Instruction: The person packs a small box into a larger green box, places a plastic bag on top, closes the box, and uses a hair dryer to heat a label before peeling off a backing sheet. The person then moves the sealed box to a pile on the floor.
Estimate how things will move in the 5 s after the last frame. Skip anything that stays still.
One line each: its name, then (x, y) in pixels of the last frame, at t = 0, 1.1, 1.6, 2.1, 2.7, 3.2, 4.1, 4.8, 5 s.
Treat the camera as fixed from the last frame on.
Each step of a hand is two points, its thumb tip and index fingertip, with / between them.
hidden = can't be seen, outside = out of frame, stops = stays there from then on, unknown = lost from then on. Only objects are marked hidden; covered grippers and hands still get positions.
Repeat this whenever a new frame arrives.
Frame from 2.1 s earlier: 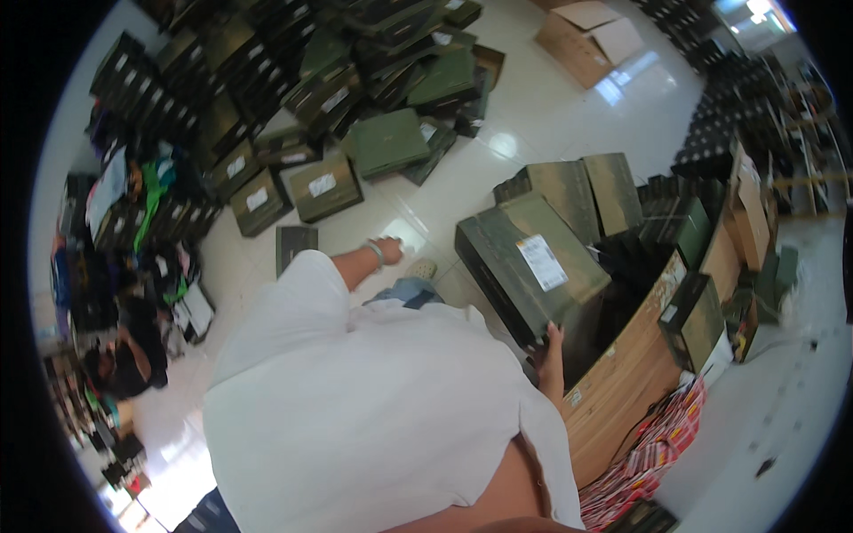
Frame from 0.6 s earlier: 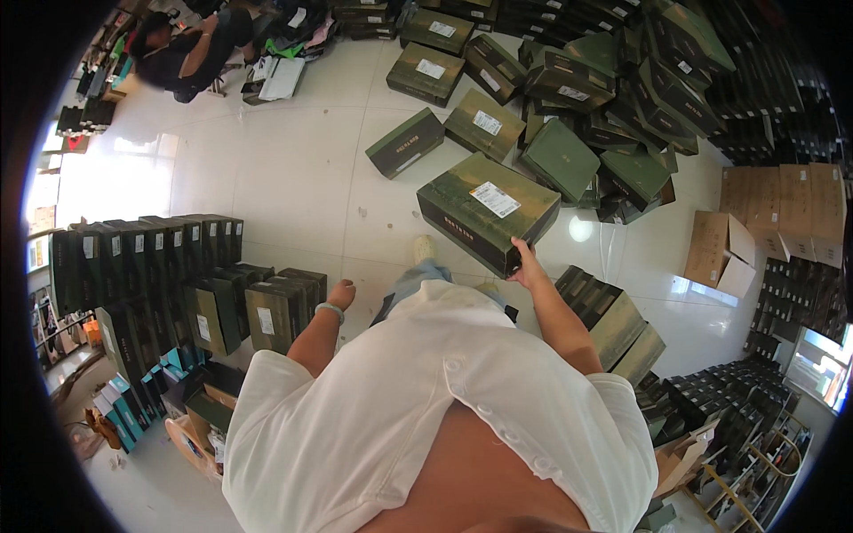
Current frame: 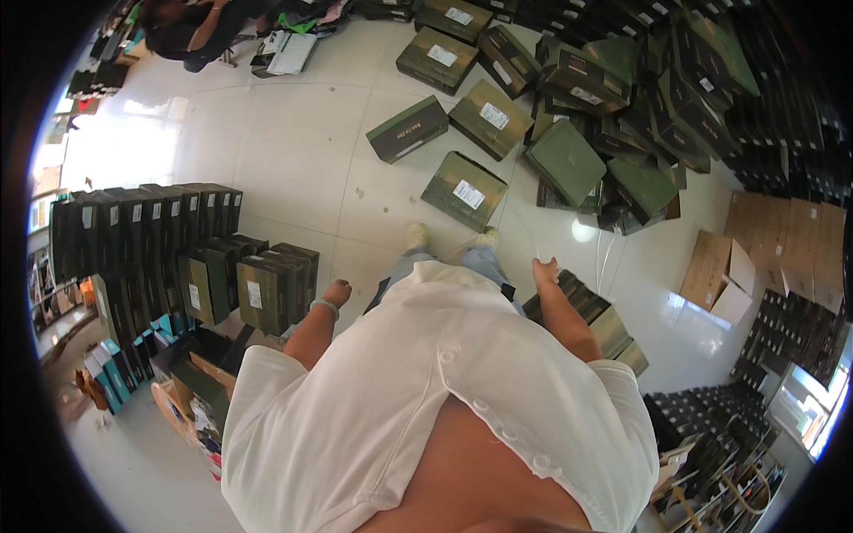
left hand: (351, 286)/(349, 282) (401, 208)/(397, 204) (361, 207)/(361, 209) (386, 129)/(388, 129) (360, 192)/(360, 194) (391, 167)/(390, 169) (370, 192)/(370, 192) (339, 188)/(339, 190) (346, 162)/(346, 161)
right hand: (534, 258)/(557, 256) (575, 256)/(577, 255) (570, 183)/(577, 187) (592, 238)/(599, 248) (596, 189)/(604, 195) (608, 182)/(612, 191) (603, 216)/(608, 224) (565, 263)/(566, 272) (552, 276)/(551, 285)

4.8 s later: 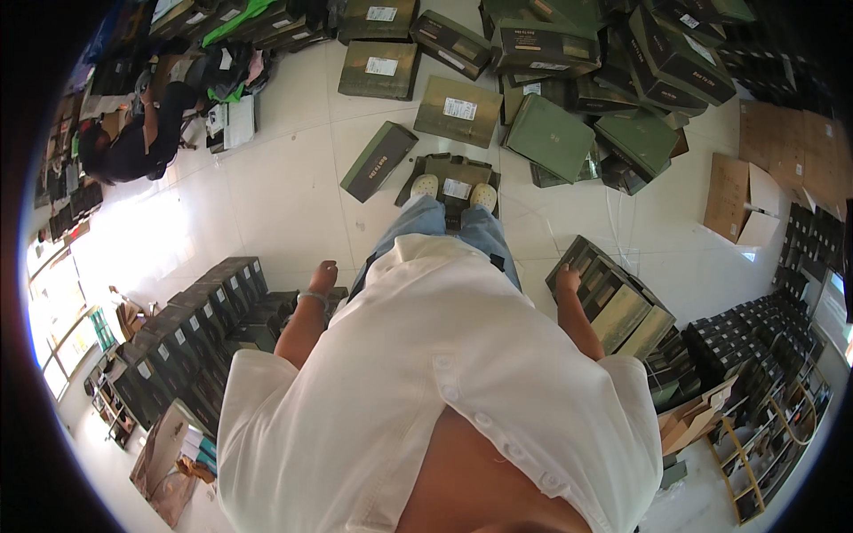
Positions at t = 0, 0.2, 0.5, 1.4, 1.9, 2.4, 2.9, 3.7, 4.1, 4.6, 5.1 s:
left hand: (334, 266)/(336, 264) (329, 240)/(330, 236) (332, 246)/(335, 243) (349, 227)/(349, 218) (385, 310)/(382, 307) (388, 308)/(384, 305) (377, 289)/(374, 286) (355, 298)/(355, 290) (368, 330)/(371, 324) (376, 309)/(378, 302) (395, 317)/(399, 311)
right hand: (564, 263)/(569, 267) (554, 279)/(557, 283) (537, 266)/(547, 268) (561, 218)/(570, 221) (555, 151)/(557, 149) (555, 156)/(561, 157) (570, 171)/(574, 170) (469, 113)/(479, 114) (394, 132)/(405, 124) (388, 105)/(404, 94) (371, 111)/(384, 99)

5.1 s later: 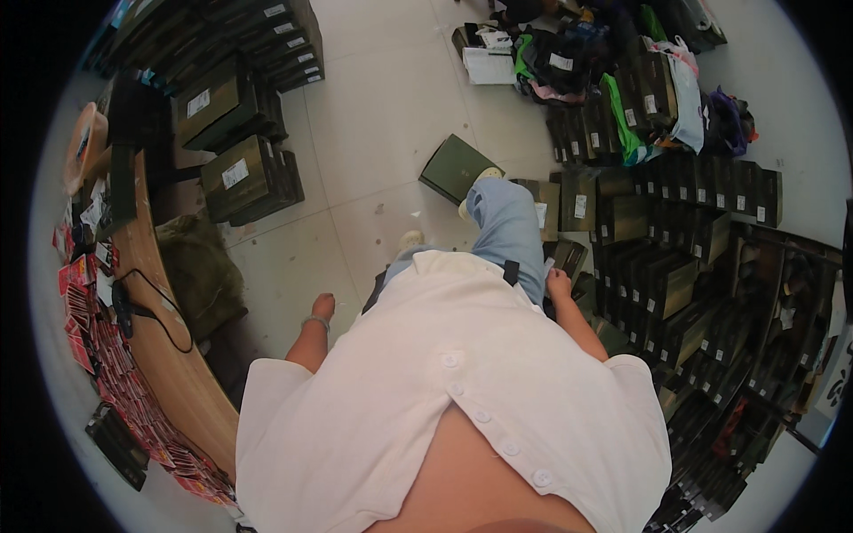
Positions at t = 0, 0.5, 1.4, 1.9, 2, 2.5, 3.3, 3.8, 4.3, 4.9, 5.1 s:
left hand: (331, 297)/(333, 294) (339, 261)/(340, 256) (412, 94)/(421, 74) (453, 90)/(475, 73) (440, 75)/(461, 59) (408, 106)/(425, 90) (468, 92)/(486, 90) (485, 77)/(500, 81) (484, 43)/(498, 53) (477, 49)/(486, 61) (494, 51)/(500, 64)
right hand: (550, 267)/(553, 270) (537, 265)/(537, 271) (585, 230)/(585, 234) (560, 219)/(562, 225) (561, 236)/(560, 243) (539, 228)/(538, 234) (524, 273)/(521, 280) (499, 281)/(496, 286) (488, 235)/(478, 240) (421, 247)/(410, 252) (418, 235)/(409, 241)

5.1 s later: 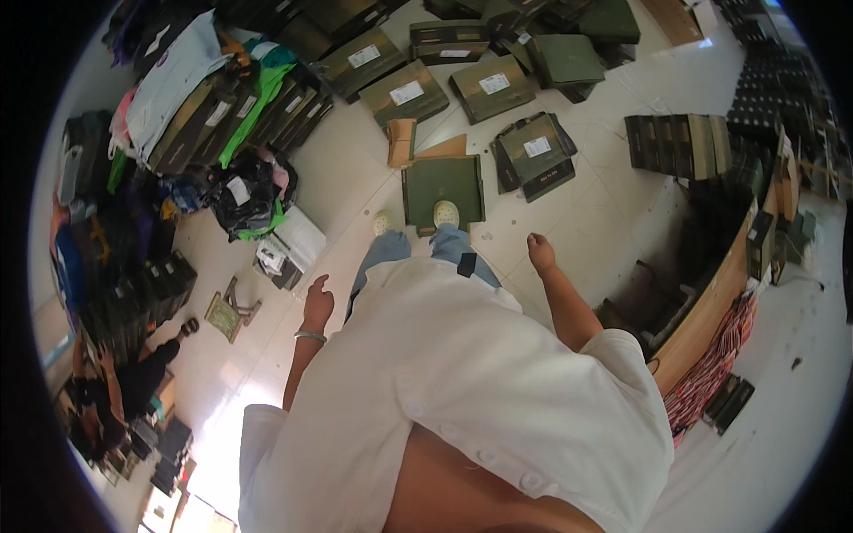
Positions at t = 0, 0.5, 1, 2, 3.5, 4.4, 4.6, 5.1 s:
left hand: (327, 294)/(328, 274) (309, 264)/(312, 248) (319, 260)/(322, 247) (398, 267)/(390, 264) (381, 238)/(379, 230) (386, 232)/(382, 226) (402, 249)/(400, 240) (354, 228)/(353, 221)
right hand: (529, 236)/(533, 236) (530, 306)/(532, 312) (530, 252)/(537, 253) (572, 158)/(572, 161) (464, 35)/(468, 33) (554, 52)/(557, 50) (501, 21)/(504, 26) (540, 82)/(546, 83)

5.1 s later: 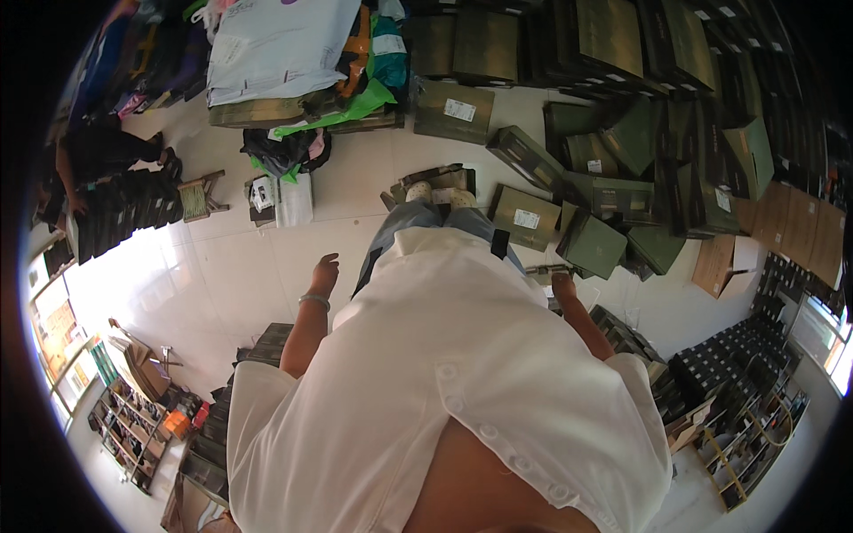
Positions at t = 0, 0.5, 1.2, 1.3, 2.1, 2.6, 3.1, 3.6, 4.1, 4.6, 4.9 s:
left hand: (335, 267)/(339, 259) (328, 266)/(333, 260) (370, 323)/(371, 315) (378, 322)/(379, 315) (363, 301)/(363, 291) (364, 291)/(364, 281) (371, 274)/(374, 272) (358, 268)/(359, 261) (353, 252)/(357, 241) (332, 268)/(332, 259) (360, 287)/(360, 278)
right hand: (548, 273)/(553, 273) (535, 270)/(533, 272) (555, 255)/(555, 255) (554, 251)/(555, 253) (540, 276)/(542, 276) (546, 254)/(546, 256) (551, 253)/(552, 254) (535, 210)/(535, 214) (548, 231)/(549, 233) (521, 240)/(527, 243) (530, 209)/(537, 210)

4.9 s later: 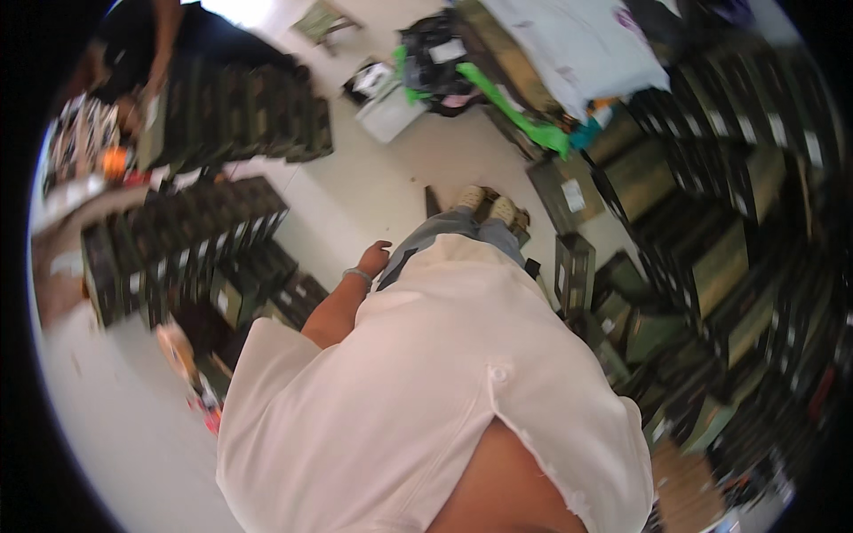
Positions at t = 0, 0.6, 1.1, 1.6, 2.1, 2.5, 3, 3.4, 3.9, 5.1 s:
left hand: (383, 252)/(389, 243) (388, 298)/(386, 291) (336, 221)/(346, 213) (335, 207)/(343, 202) (391, 265)/(399, 258) (445, 264)/(454, 259) (486, 211)/(494, 206) (499, 240)/(505, 239) (507, 245)/(511, 240) (542, 308)/(544, 305)
right hand: (550, 319)/(553, 324) (566, 241)/(564, 241) (481, 358)/(482, 360) (397, 387)/(402, 386) (433, 409)/(434, 407) (436, 407)/(434, 405) (424, 389)/(420, 386) (425, 385)/(422, 379) (420, 383)/(416, 378) (431, 382)/(427, 376)

